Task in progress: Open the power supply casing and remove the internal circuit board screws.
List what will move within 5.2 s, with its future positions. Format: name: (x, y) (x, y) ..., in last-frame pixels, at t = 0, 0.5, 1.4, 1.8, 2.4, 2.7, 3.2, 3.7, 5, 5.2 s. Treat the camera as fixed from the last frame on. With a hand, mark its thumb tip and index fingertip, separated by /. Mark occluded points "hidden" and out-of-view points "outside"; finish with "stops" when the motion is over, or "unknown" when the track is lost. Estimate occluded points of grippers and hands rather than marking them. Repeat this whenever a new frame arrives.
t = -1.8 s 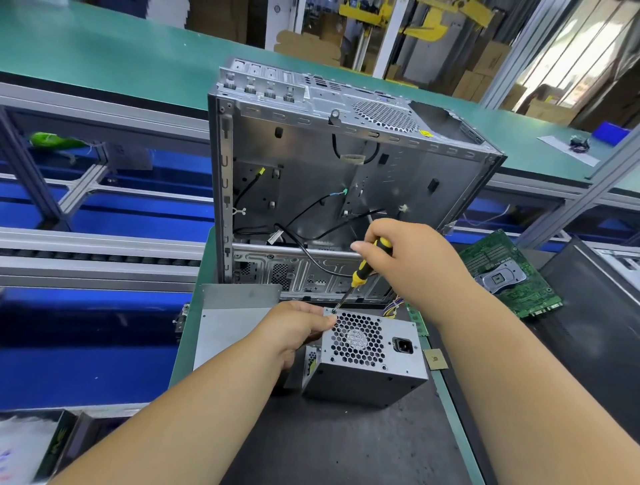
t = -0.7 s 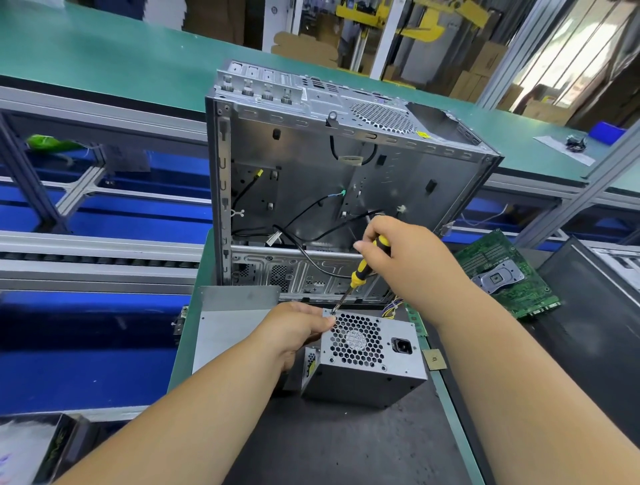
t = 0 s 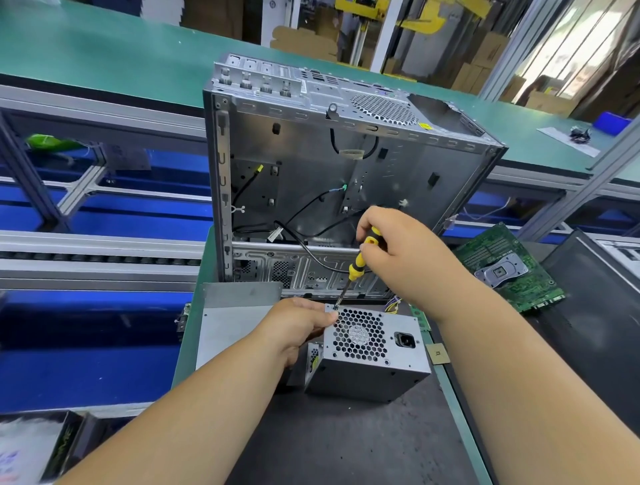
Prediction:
yellow and black screwdriver: (359, 264) (362, 268) (361, 263) (361, 265) (368, 262) (401, 264) (480, 268) (548, 307) (522, 373) (524, 375)
left hand: (339, 319)/(325, 312) (338, 318)/(330, 310) (340, 306)/(337, 307) (339, 306)/(337, 307) (338, 303)/(337, 306) (329, 304)/(333, 308) (360, 281)/(372, 285) (504, 357)/(512, 353) (509, 383)/(528, 376) (507, 381)/(526, 373)
right hand: (358, 243)/(361, 244) (350, 243)/(366, 247) (370, 256)/(359, 238) (359, 244)/(365, 236) (372, 247)/(377, 235) (406, 244)/(421, 243) (486, 246)/(502, 248) (567, 303)/(575, 311) (532, 390)/(529, 377) (532, 389)/(533, 380)

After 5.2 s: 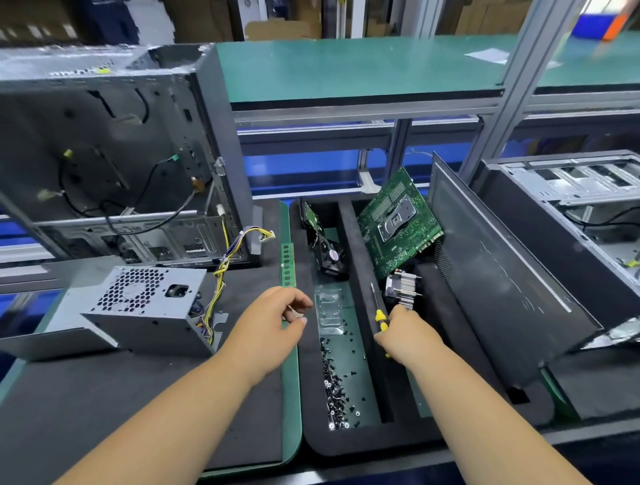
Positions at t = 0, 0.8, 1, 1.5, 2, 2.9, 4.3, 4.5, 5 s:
power supply unit: (152, 310) (157, 308) (155, 309) (142, 308) (141, 291) (147, 315) (144, 326) (167, 325) (198, 321)
black square cooling fan: hidden hidden hidden hidden hidden hidden (32, 290) (70, 281) (115, 278)
left hand: (298, 320)/(313, 309) (120, 271)/(117, 268) (124, 265)/(125, 271) (124, 276)/(113, 279) (122, 294)/(98, 286) (124, 322)/(129, 315) (128, 281)/(120, 276) (137, 271)/(139, 269) (171, 275)/(161, 262)
right hand: (382, 331)/(392, 323) (205, 268)/(213, 281) (190, 247)/(203, 257) (160, 284)/(176, 286) (172, 292)/(177, 281) (172, 318)/(164, 317) (227, 308)/(215, 306) (232, 330)/(223, 327) (225, 327)/(223, 323)

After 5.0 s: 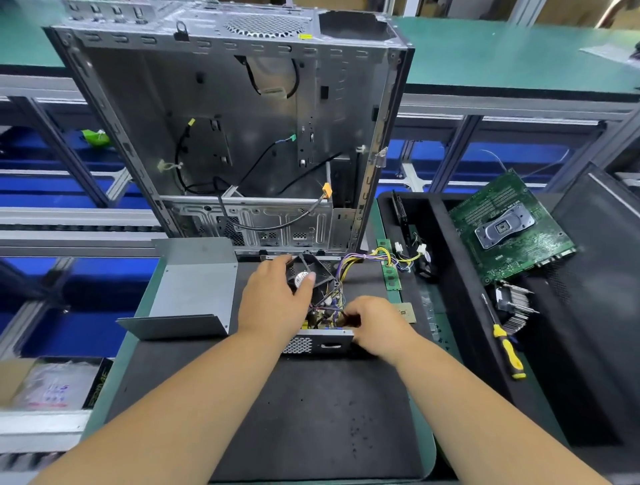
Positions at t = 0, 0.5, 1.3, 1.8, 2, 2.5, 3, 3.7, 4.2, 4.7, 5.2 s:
black square cooling fan: (308, 279) (307, 281) (307, 283) (285, 271) (239, 266) (168, 285) (188, 296) stops
dark cable with orange connector: (274, 228) (274, 228) (274, 228) (274, 228) (274, 228) (274, 228) (215, 239) (240, 197) (261, 211) (262, 188) (251, 189)
left hand: (307, 272)/(287, 254) (317, 275)/(286, 255) (333, 297)/(293, 257) (295, 271)/(281, 251) (220, 249)/(230, 243) (148, 268)/(161, 268) (180, 264)/(187, 260) (198, 244)/(210, 241) (214, 250)/(222, 243) (242, 222)/(240, 177) (278, 210)/(267, 187)
right hand: (347, 329)/(343, 325) (355, 328)/(343, 326) (359, 300)/(357, 299) (317, 252)/(325, 252) (278, 246)/(289, 244) (231, 275)/(228, 266) (224, 255)/(247, 260) (264, 186)/(273, 186) (272, 208)/(295, 180) (287, 193)/(306, 201) (308, 205)/(306, 195)

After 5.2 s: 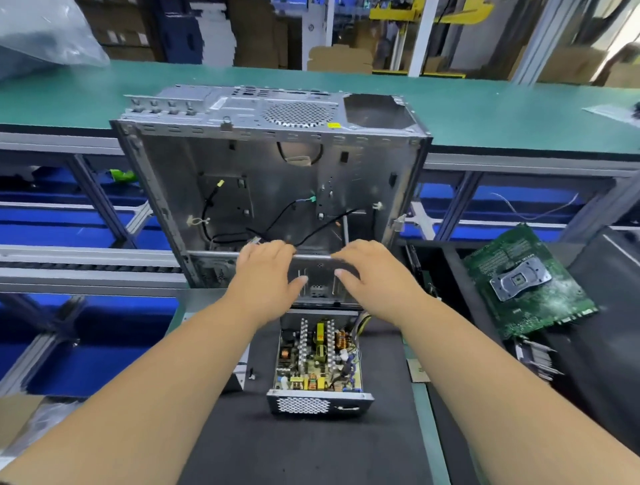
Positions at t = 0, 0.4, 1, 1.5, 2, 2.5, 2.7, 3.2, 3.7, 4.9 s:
yellow and black screwdriver: hidden hidden hidden (527, 401) (457, 366) (412, 365) (407, 372) (389, 367) stops
power supply unit: (319, 365) (326, 368) (313, 369) (316, 369) (325, 365) (332, 373) (326, 367) stops
left hand: (306, 270)/(296, 246) (332, 323)/(334, 300) (326, 357)/(318, 324) (331, 362)/(324, 332) (329, 339)/(324, 306) (348, 355)/(351, 328) (352, 373)/(359, 361) (343, 373)/(365, 360) (339, 375)/(362, 364) (337, 376)/(360, 363)
right hand: (336, 268)/(333, 255) (416, 318)/(412, 328) (484, 368)/(497, 358) (520, 407)/(538, 400) (444, 363)/(444, 361) (408, 363)/(420, 356) (404, 361)/(414, 357) (387, 367)/(390, 350) (384, 369)/(385, 352) (377, 359)/(387, 361)

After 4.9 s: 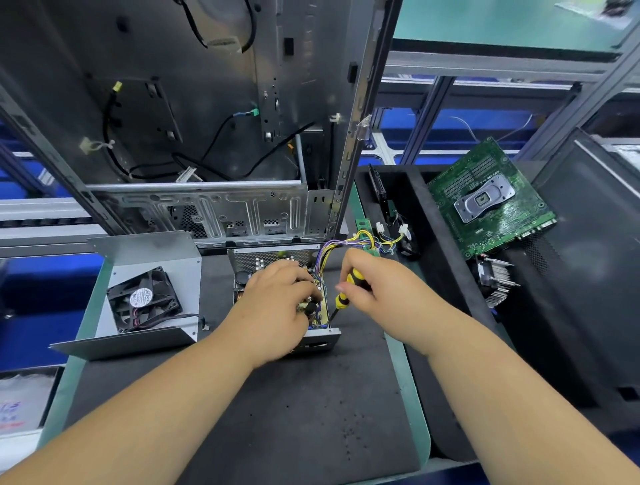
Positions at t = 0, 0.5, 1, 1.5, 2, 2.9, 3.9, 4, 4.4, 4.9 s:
right hand: (337, 287)/(348, 288) (336, 294)/(341, 290) (323, 285)/(344, 277) (334, 294)/(337, 290) (341, 296)/(336, 295) (328, 296)/(337, 282) (321, 281)/(344, 268) (326, 280)/(342, 267) (334, 302)/(328, 297) (337, 286)/(342, 274)

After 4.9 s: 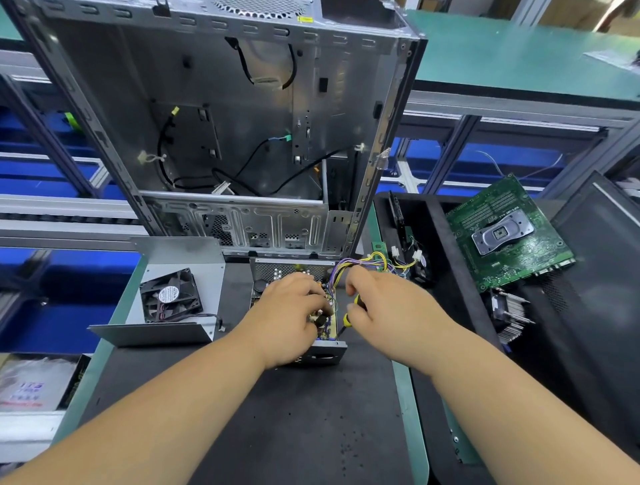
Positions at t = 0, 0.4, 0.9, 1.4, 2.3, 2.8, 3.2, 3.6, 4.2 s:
left hand: (304, 321)/(328, 310) (304, 322)/(330, 309) (304, 323)/(329, 309) (305, 324)/(329, 311) (314, 315)/(341, 303) (320, 310)/(336, 306) (319, 310)/(333, 301) (318, 309)/(330, 303) (319, 311)/(335, 309)
right hand: (347, 301)/(352, 291) (338, 296)/(356, 298) (338, 300)/(352, 300) (351, 304)/(349, 304) (347, 293)/(354, 290) (347, 288)/(349, 283) (343, 286)/(352, 289) (344, 291)/(357, 287) (349, 292)/(358, 292)

